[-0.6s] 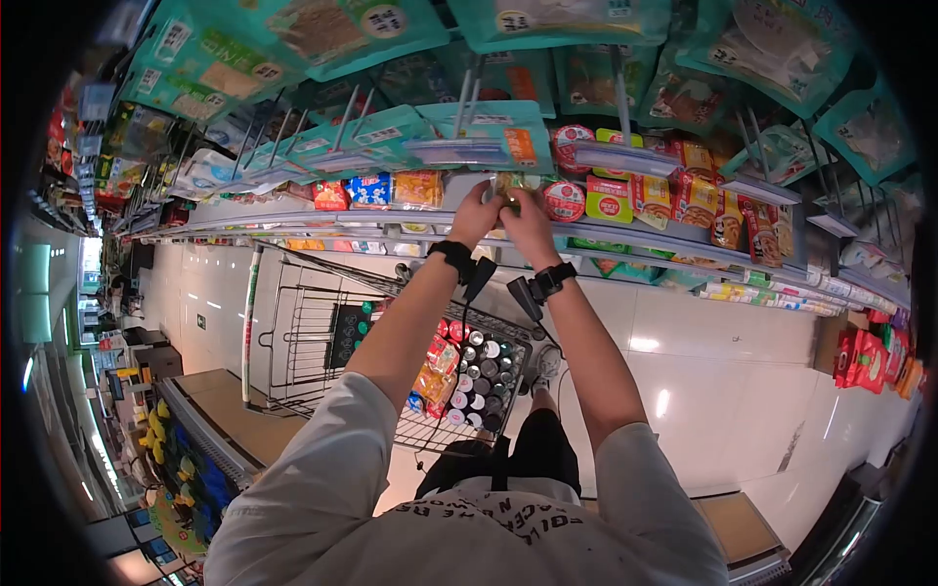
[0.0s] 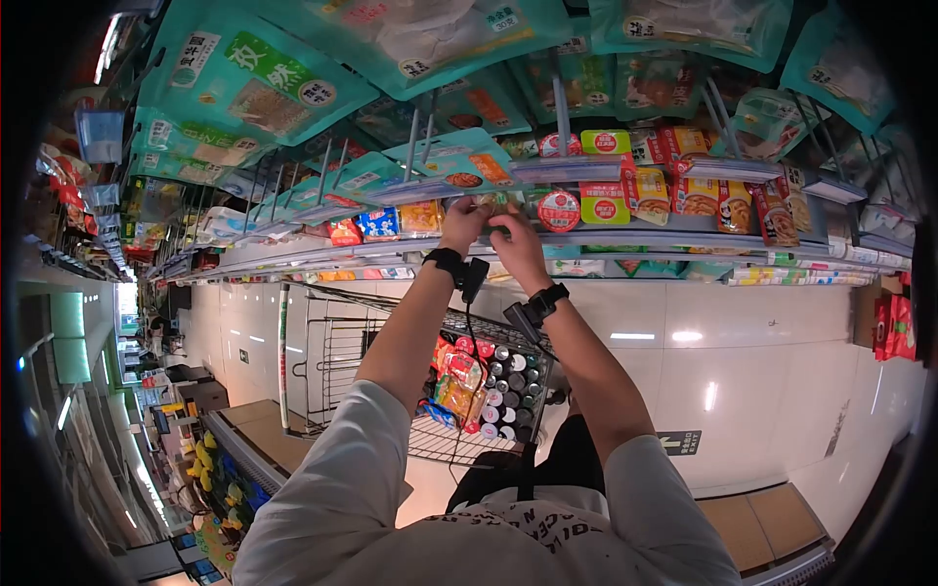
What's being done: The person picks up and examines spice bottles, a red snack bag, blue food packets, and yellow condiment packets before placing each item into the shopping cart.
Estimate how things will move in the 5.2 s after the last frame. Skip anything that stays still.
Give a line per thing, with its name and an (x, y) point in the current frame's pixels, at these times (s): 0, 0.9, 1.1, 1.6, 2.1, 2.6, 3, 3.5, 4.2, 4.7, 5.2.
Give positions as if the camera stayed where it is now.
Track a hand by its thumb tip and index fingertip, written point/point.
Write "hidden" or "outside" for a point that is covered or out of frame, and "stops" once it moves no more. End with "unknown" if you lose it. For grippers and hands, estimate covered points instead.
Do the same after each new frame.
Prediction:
green and clear packet of yellow pickled peppers: (495, 204) (354, 482) (327, 499) (321, 522) (328, 532) (333, 539) (336, 541) (323, 539) (332, 521) (326, 521) (316, 517)
left hand: (490, 201)/(487, 206) (357, 498)/(363, 486) (332, 516)/(335, 503) (315, 528)/(322, 520) (319, 535)/(328, 528) (321, 540)/(331, 535) (328, 543)/(334, 537) (314, 543)/(325, 537) (307, 516)/(325, 509) (306, 510)/(320, 507) (300, 512)/(317, 505)
right hand: (497, 232)/(496, 222) (367, 510)/(367, 495) (341, 523)/(342, 510) (335, 542)/(335, 527) (340, 549)/(342, 535) (342, 552)/(343, 536) (343, 556)/(345, 540) (334, 557)/(338, 540) (352, 541)/(357, 523) (347, 550)/(346, 527) (333, 546)/(333, 517)

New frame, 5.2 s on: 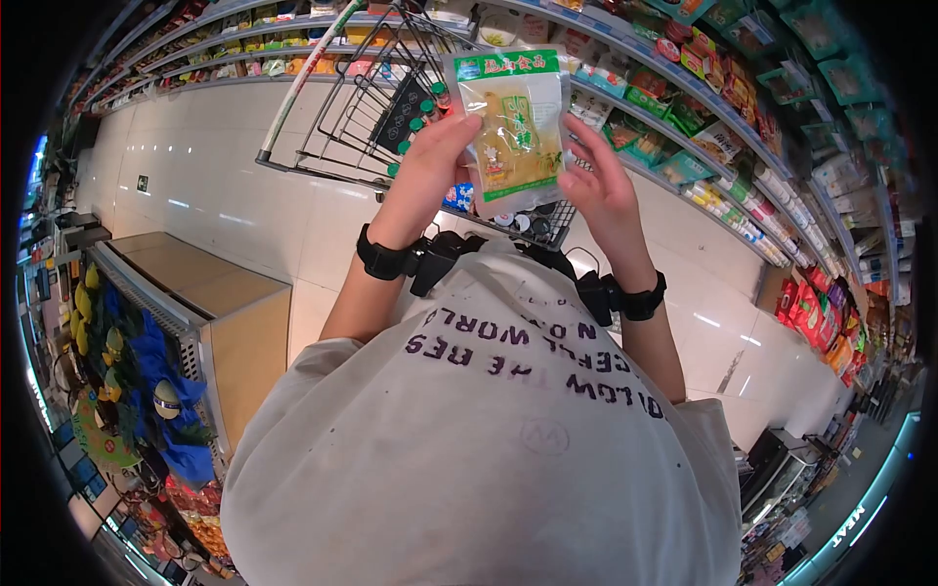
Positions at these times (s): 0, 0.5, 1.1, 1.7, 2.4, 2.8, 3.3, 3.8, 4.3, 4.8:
green and clear packet of yellow pickled peppers: (514, 129) (566, 163) (542, 176) (534, 187) (522, 179) (508, 186) (457, 153) (486, 169) (514, 161) (519, 123)
left hand: (475, 119)/(497, 123) (499, 133)/(506, 113) (493, 147)/(505, 164) (484, 145)/(498, 159) (476, 143)/(495, 147) (464, 140)/(489, 145) (425, 135)/(438, 144) (481, 169)/(488, 179) (502, 145)/(501, 158) (505, 116)/(500, 122)
right hand: (563, 169)/(568, 123) (635, 201)/(516, 157) (611, 232)/(543, 200) (589, 263)/(542, 201) (546, 249)/(522, 224) (539, 243)/(516, 216) (505, 208)/(508, 168) (484, 216)/(502, 162) (532, 172)/(529, 166) (529, 129)/(526, 127)

